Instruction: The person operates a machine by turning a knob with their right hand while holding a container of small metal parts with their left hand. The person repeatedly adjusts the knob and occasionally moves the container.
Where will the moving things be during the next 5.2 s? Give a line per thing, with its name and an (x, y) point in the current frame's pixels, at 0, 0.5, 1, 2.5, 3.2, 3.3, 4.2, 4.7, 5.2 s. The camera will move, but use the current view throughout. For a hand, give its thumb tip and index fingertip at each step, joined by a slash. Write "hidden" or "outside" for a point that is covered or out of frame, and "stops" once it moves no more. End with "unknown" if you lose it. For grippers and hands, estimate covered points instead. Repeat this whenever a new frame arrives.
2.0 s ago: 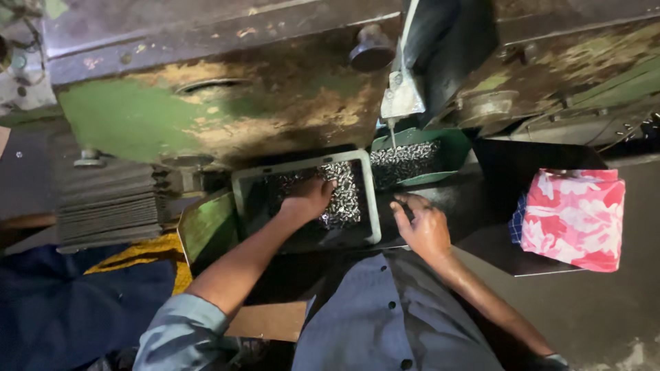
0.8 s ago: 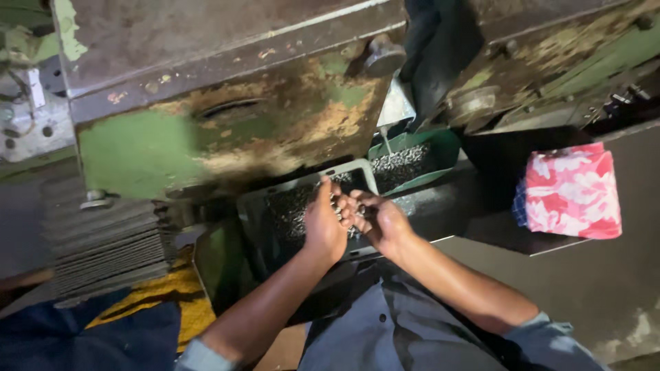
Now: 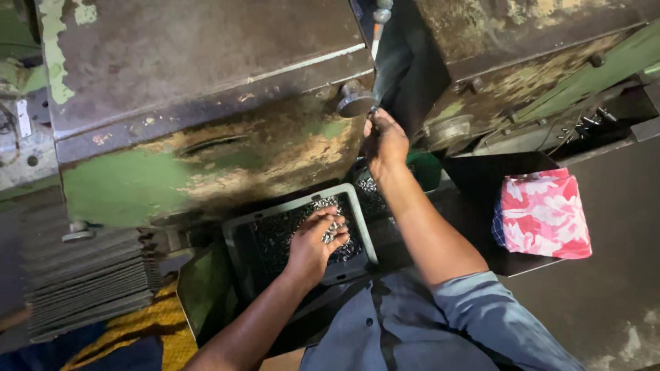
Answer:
handful of small metal parts: (331, 231) (333, 231) (334, 239) (331, 242) stops
left hand: (329, 219)/(334, 211) (329, 223)/(336, 215) (337, 228)/(340, 221) stops

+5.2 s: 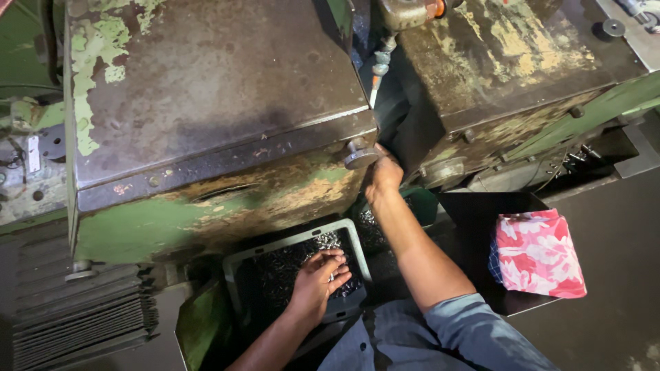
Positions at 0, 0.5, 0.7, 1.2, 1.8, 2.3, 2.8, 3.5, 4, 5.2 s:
right hand: (373, 147)/(368, 139) (376, 150)/(371, 140) (376, 149)/(372, 141) (378, 152)/(372, 145) (382, 149)/(377, 148) (380, 148)/(378, 144) (374, 149)/(370, 142) (376, 146)/(372, 141) (379, 150)/(376, 144) (379, 154)/(377, 149)

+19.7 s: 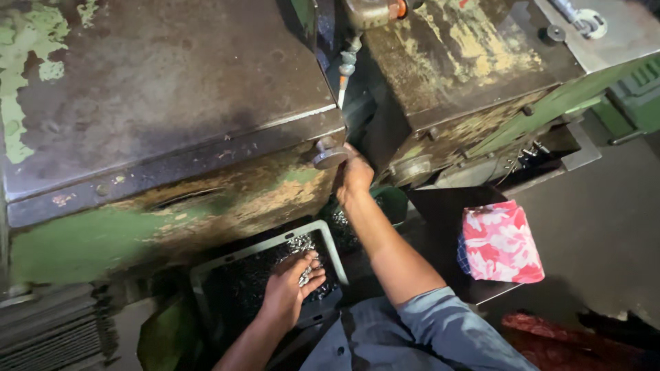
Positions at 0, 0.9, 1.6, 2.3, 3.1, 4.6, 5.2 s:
left hand: (307, 258)/(315, 256) (308, 257)/(315, 254) (307, 256)/(315, 253) (310, 257)/(317, 254) (305, 244)/(308, 244) (303, 255)/(310, 252) (302, 256)/(310, 253)

